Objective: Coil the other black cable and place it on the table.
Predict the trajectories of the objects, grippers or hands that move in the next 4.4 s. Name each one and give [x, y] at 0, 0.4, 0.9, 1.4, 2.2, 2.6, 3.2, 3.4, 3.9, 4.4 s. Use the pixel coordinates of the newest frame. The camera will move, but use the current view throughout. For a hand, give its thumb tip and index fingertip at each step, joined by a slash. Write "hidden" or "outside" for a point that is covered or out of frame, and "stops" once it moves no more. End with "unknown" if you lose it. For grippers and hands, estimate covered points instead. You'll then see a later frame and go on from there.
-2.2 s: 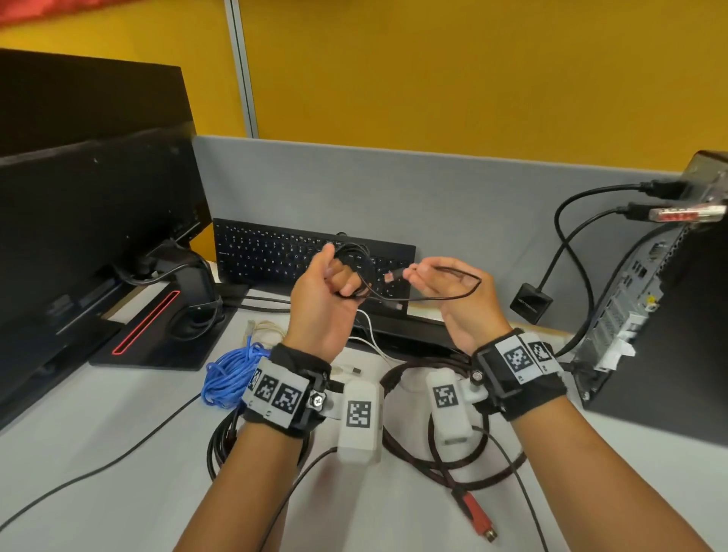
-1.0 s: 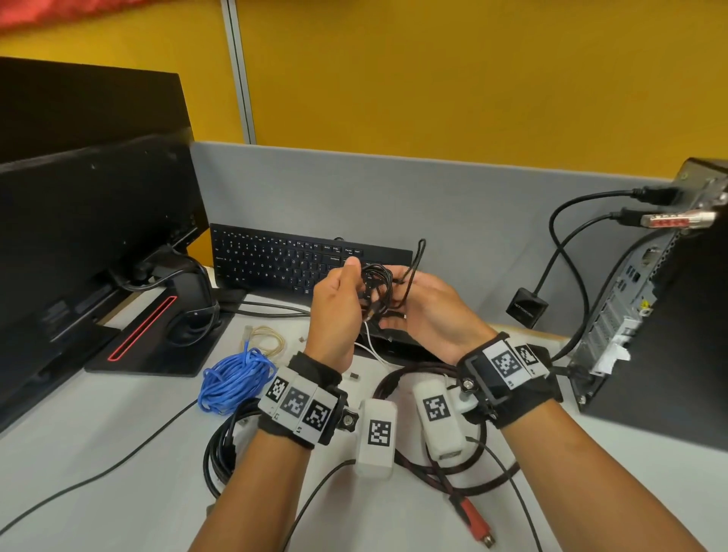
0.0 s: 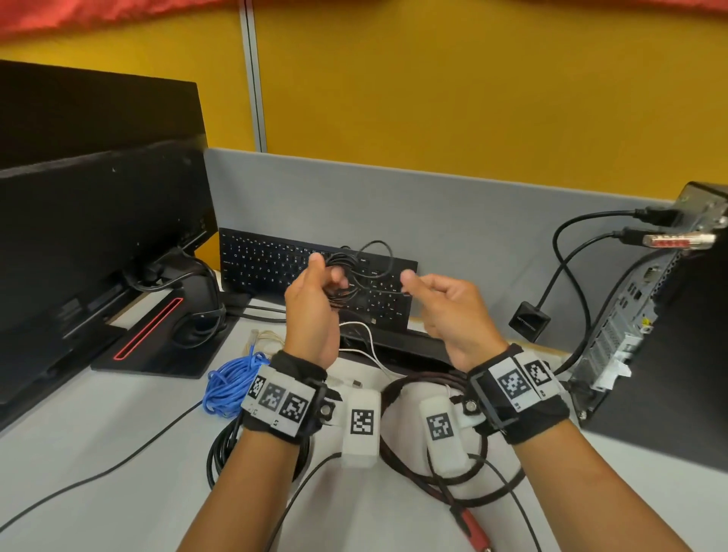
thin black USB cable: [350, 277] [287, 274] [265, 276] [321, 265] [399, 270] [392, 294] [391, 322] [385, 310] [380, 292] [387, 292]
left hand: [314, 255]/[333, 272] [253, 264]/[264, 275] [233, 269]/[244, 285] [288, 253]/[308, 272] [372, 260]/[391, 288] [400, 310]/[397, 328] [394, 271]/[398, 319] [389, 269]/[389, 311] [377, 260]/[366, 302] [370, 262]/[368, 308]
right hand: [411, 269]/[407, 288] [452, 269]/[451, 292] [422, 313]/[426, 331] [411, 362]/[398, 342] [400, 273]/[393, 273] [402, 304]/[396, 289] [392, 295]/[391, 316] [388, 292]/[385, 304] [418, 269]/[426, 278] [407, 292]/[402, 314]

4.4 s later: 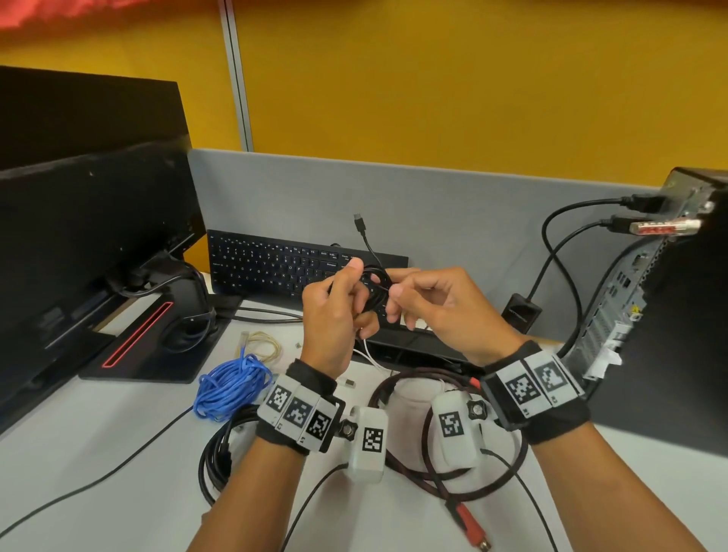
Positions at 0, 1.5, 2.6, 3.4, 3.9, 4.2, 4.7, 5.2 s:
thin black USB cable: [375, 289] [404, 313] [397, 311] [364, 294] [394, 320] [393, 318] [410, 323] [395, 306]
left hand: [356, 260]/[356, 306] [400, 290]/[407, 293] [383, 304]/[396, 293] [342, 294]/[368, 265] [399, 309]/[398, 286] [391, 301]/[388, 296] [405, 305]/[402, 305] [383, 291]/[379, 295]
right hand: [396, 289]/[391, 310] [417, 268]/[409, 270] [403, 316]/[408, 286] [436, 252]/[442, 280] [465, 238]/[442, 245] [450, 252]/[434, 258] [432, 268]/[423, 278] [392, 304]/[386, 288]

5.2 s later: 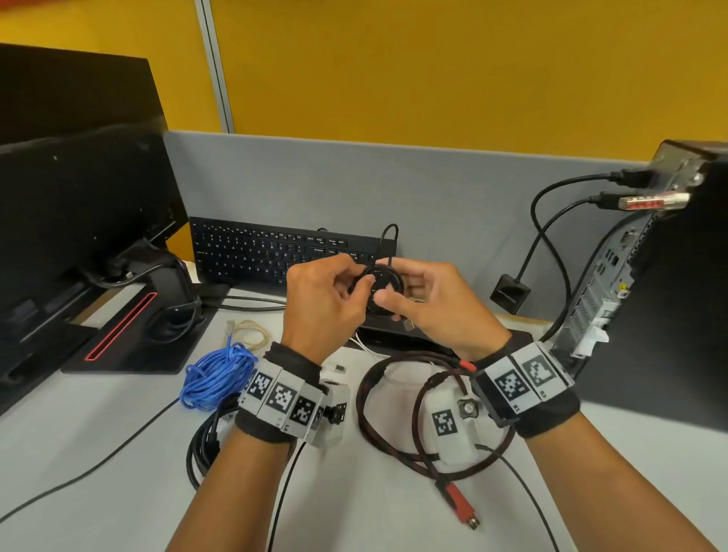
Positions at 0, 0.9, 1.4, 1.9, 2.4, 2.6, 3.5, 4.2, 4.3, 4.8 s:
thin black USB cable: [381, 289] [370, 296] [383, 294] [378, 288] [362, 275] [365, 284] [385, 274] [369, 282] [367, 283] [366, 295]
left hand: [369, 274]/[365, 279] [372, 278]/[366, 272] [373, 278]/[362, 279] [363, 275]/[356, 277] [345, 265]/[350, 245] [367, 290]/[375, 251] [375, 262]/[360, 270] [364, 279]/[376, 251] [360, 274]/[369, 257] [349, 290]/[355, 271]
right hand: [378, 288]/[372, 272] [431, 220]/[431, 221] [395, 266]/[383, 278] [375, 283]/[370, 259] [423, 239]/[414, 244] [415, 231]/[408, 232] [409, 256]/[393, 256] [383, 291]/[370, 262] [388, 285]/[374, 260] [387, 283]/[372, 273]

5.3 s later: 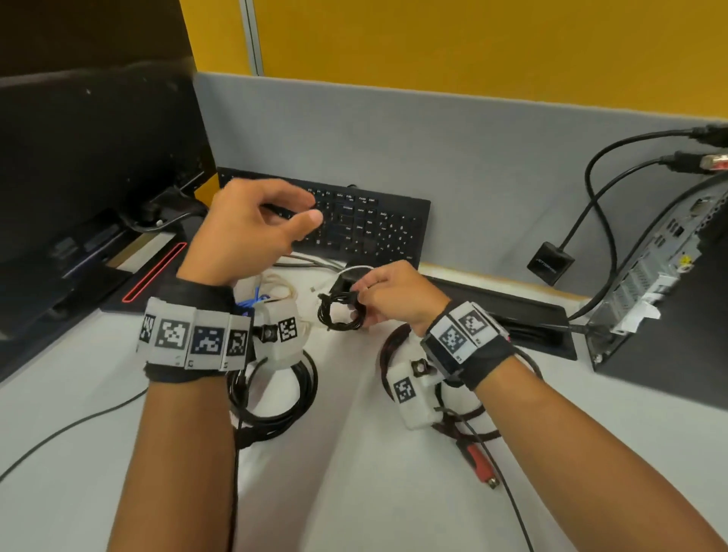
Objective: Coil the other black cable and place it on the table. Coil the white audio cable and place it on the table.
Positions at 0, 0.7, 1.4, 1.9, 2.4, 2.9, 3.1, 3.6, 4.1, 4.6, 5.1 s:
thin black USB cable: [341, 310] [329, 337] stops
white cable: [336, 273] [348, 288] [343, 280] [389, 262] [398, 227] [408, 252] [392, 235] [406, 245] [413, 249] [386, 266] [379, 245]
left hand: [318, 210]/[316, 199] [332, 231]/[329, 231] [336, 243]/[333, 245] [389, 244]/[391, 255] [371, 188]/[364, 209] [402, 238]/[404, 270] [380, 199]/[380, 231] [399, 215]/[409, 260] [407, 228]/[402, 271] [376, 211]/[382, 239] [384, 208]/[367, 239]
right hand: [363, 299]/[351, 298] [367, 308]/[363, 303] [356, 324]/[359, 320] [378, 265]/[387, 270] [421, 241]/[404, 238] [420, 241]/[412, 229] [434, 230]/[423, 216] [434, 221]/[434, 225] [430, 232]/[430, 236] [394, 275]/[394, 288] [448, 223]/[440, 227]

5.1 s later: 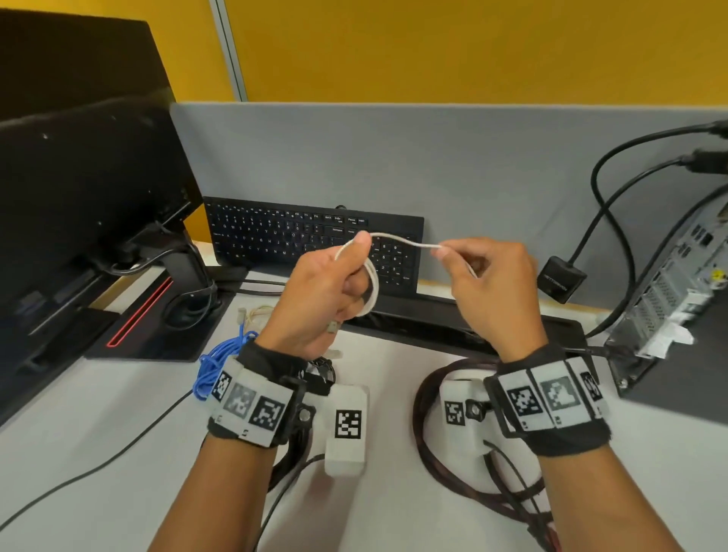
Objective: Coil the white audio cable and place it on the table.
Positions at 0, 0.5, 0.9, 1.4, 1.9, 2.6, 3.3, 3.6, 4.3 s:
white cable: [364, 277] [388, 292] [391, 288] [400, 298] [414, 281] [351, 259] [414, 264] [405, 261] [351, 236]
left hand: [365, 238]/[347, 275] [373, 244]/[365, 283] [376, 246]/[380, 274] [393, 250]/[403, 293] [399, 249]/[406, 296] [320, 220]/[334, 263] [388, 260]/[403, 282] [381, 252]/[395, 269] [320, 225]/[339, 239]
right hand: [440, 246]/[431, 251] [448, 239]/[436, 266] [431, 254]/[422, 276] [417, 265]/[400, 291] [381, 297]/[393, 285] [434, 296]/[434, 317] [435, 254]/[416, 257] [423, 268]/[411, 265] [434, 277]/[426, 281]

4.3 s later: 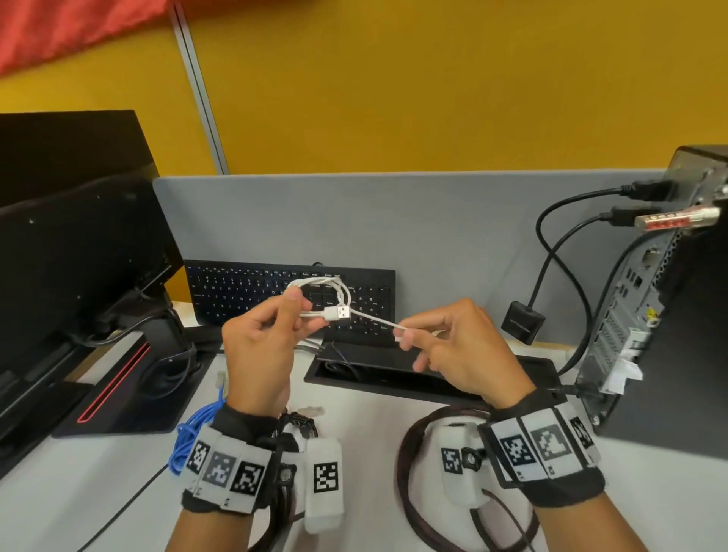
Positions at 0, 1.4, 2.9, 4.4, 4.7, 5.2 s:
white cable: [324, 297] [384, 311] [372, 316] [367, 302] [360, 304] [349, 298]
left hand: [294, 289]/[312, 302] [356, 303]/[373, 315] [349, 300]/[364, 321] [367, 319]/[371, 313] [365, 323]/[370, 317] [351, 319]/[356, 311]
right hand: [405, 329]/[398, 333] [395, 310]/[380, 299] [388, 330]/[382, 311] [393, 308]/[392, 290] [386, 306]/[394, 290] [382, 315]/[386, 288]

